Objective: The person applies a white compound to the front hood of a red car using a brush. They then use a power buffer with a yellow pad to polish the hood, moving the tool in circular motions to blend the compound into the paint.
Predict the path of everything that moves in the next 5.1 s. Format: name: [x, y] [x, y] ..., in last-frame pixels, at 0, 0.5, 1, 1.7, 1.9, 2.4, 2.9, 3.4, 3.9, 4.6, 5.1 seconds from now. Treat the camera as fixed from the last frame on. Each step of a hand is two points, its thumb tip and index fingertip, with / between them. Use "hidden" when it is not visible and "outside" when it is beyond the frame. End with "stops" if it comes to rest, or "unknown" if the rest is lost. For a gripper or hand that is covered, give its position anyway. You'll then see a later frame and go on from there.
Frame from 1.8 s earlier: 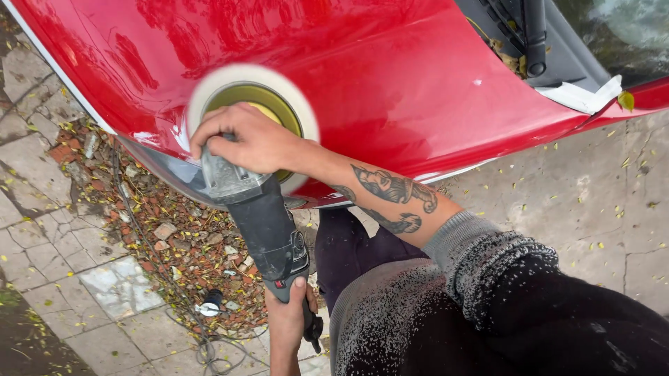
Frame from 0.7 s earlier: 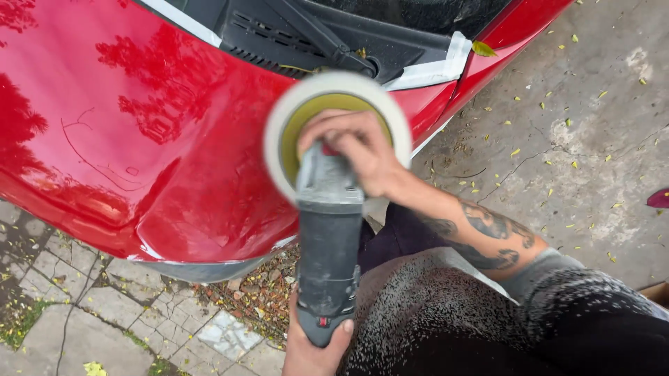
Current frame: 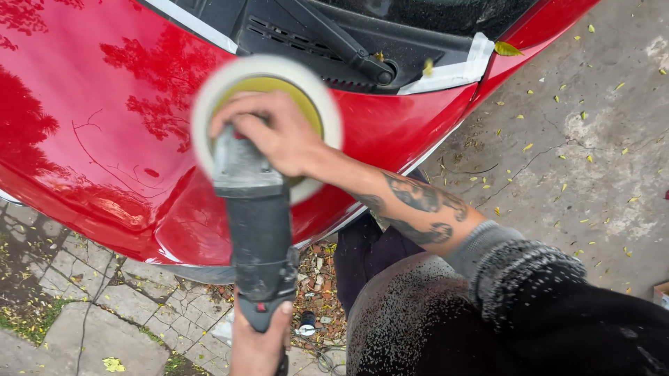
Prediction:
power buffer with yellow and white pad: [253, 186] [348, 201] [349, 200] [246, 219] [287, 176] [259, 260] [357, 196] [286, 250] [335, 214] [439, 184] [344, 266]
left hand: [289, 305]/[261, 274] [340, 331]/[315, 284] [358, 308]/[315, 267] [316, 302]/[300, 296] [339, 282]/[308, 262] [335, 319]/[331, 320] [389, 297]/[340, 266] [357, 324]/[343, 319] [398, 297]/[367, 283] [463, 281]/[403, 253] [409, 323]/[392, 318]
right hand: [238, 122]/[217, 137] [366, 142]/[335, 147] [361, 155]/[335, 160] [209, 190]/[202, 203] [262, 123]/[245, 143] [219, 252]/[213, 260] [352, 151]/[328, 163] [258, 247]/[245, 253] [317, 183]/[301, 194] [458, 145]/[431, 156] [332, 261]/[321, 270]

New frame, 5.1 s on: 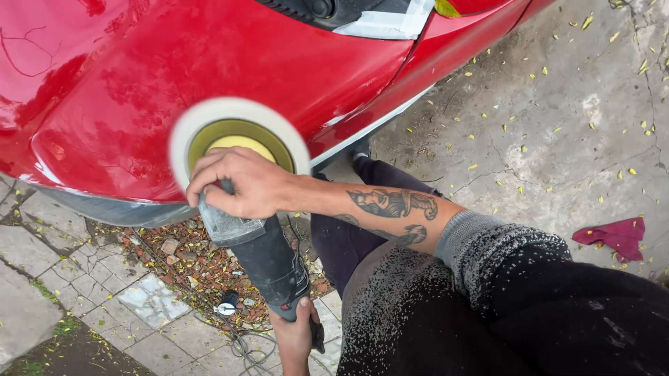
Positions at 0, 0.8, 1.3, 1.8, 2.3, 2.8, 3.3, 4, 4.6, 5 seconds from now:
power buffer with yellow and white pad: [243, 219] [319, 194] [265, 236] [302, 201] [362, 139] [282, 216] [282, 213] [289, 201] [244, 232] [330, 167]
left hand: [306, 297]/[292, 291] [330, 293]/[294, 265] [242, 335]/[213, 318] [251, 295]/[219, 272] [334, 260]/[282, 219] [240, 309]/[197, 273] [229, 300]/[192, 264] [259, 292]/[220, 251] [222, 315]/[196, 280] [299, 268]/[280, 234]
right hand: [213, 197]/[198, 205] [338, 163]/[312, 166] [306, 208]/[305, 184] [349, 187]/[336, 164] [418, 102]/[405, 75] [325, 204]/[313, 181] [328, 206]/[314, 180] [318, 183]/[309, 167] [255, 229]/[261, 208] [346, 134]/[353, 128]

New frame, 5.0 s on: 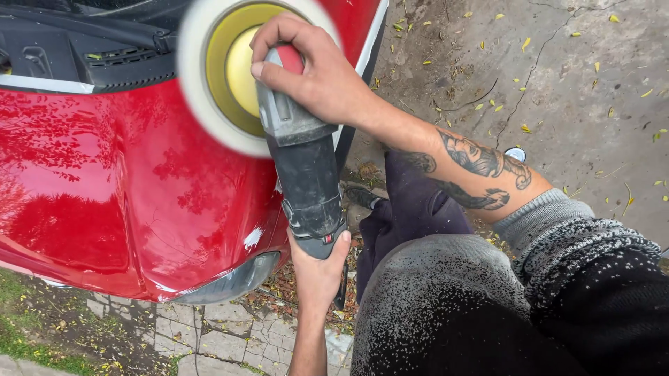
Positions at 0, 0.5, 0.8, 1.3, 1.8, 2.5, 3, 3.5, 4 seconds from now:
power buffer with yellow and white pad: [291, 121] [271, 253] [280, 261] [313, 158] [275, 282] [324, 164] [293, 258] [280, 303] [307, 183]
left hand: [345, 234]/[314, 215] [314, 321]/[278, 308] [302, 332]/[258, 321] [323, 263]/[274, 248] [284, 358]/[240, 347] [329, 269]/[280, 249] [311, 347]/[264, 334] [316, 360]/[275, 351] [332, 261]/[292, 241]
right hand: [257, 75]/[265, 66] [264, 248]/[260, 236] [295, 250]/[277, 230] [350, 129]/[316, 106] [296, 266]/[275, 247] [366, 134]/[325, 114] [320, 237]/[291, 222] [280, 300]/[268, 283] [315, 168]/[301, 141]

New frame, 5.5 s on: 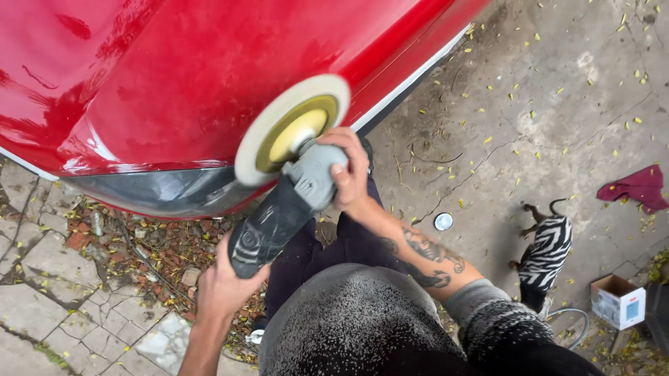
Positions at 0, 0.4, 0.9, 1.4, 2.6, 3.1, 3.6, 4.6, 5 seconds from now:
power buffer with yellow and white pad: [297, 182] [382, 103] [245, 213] [270, 192] [284, 168] [252, 220] [390, 113] [228, 259] [261, 225]
left hand: [264, 266]/[228, 229] [350, 212]/[311, 172] [238, 291]/[207, 260] [260, 274]/[232, 244] [282, 258]/[258, 230] [230, 291]/[196, 262] [342, 202]/[313, 165] [204, 339]/[168, 311] [226, 310]/[188, 282]
right hand: [336, 167]/[322, 142] [425, 69]/[412, 46] [256, 208]/[256, 183] [284, 183]/[283, 160] [295, 152]/[295, 128] [273, 213]/[265, 192] [447, 85]/[427, 58] [255, 246]/[246, 224] [300, 209]/[281, 189]

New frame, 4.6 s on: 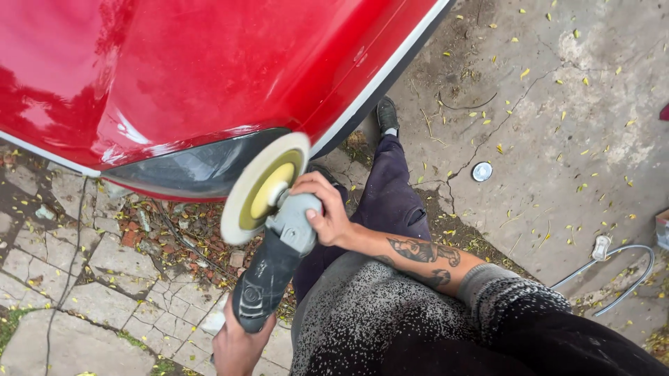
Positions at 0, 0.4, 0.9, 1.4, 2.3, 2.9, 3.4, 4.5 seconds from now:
power buffer with yellow and white pad: [280, 230] [308, 190] [299, 191] [350, 213] [314, 170] [361, 88] outside [242, 228]
left hand: [269, 311]/[230, 288] [287, 280]/[246, 257] [275, 288]/[236, 264] [364, 298]/[320, 277] [379, 236]/[333, 222] [407, 190]/[345, 173] [491, 100]/[406, 73] [311, 288]/[271, 272]
right hand: [309, 210]/[294, 190] [350, 164]/[326, 147] [349, 168]/[321, 152] [355, 199]/[350, 184] [287, 169]/[279, 152] [346, 45]/[336, 30] outside [200, 247]/[192, 233]

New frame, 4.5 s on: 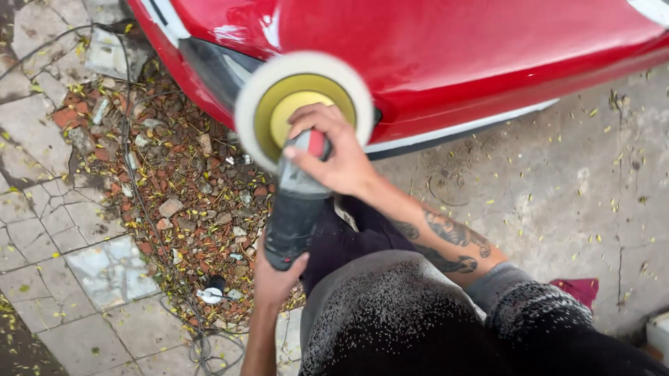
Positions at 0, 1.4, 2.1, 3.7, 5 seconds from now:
power buffer with yellow and white pad: [303, 167] [203, 69] [349, 130] [318, 85] outside
left hand: [308, 257]/[270, 226] [71, 79]/[75, 5] [226, 118]/[259, 45] [179, 66]/[228, 1] outside
right hand: [290, 154]/[294, 138] [253, 95]/[263, 79] [387, 163]/[394, 140] [359, 119]/[351, 113] [74, 15]/[92, 2]

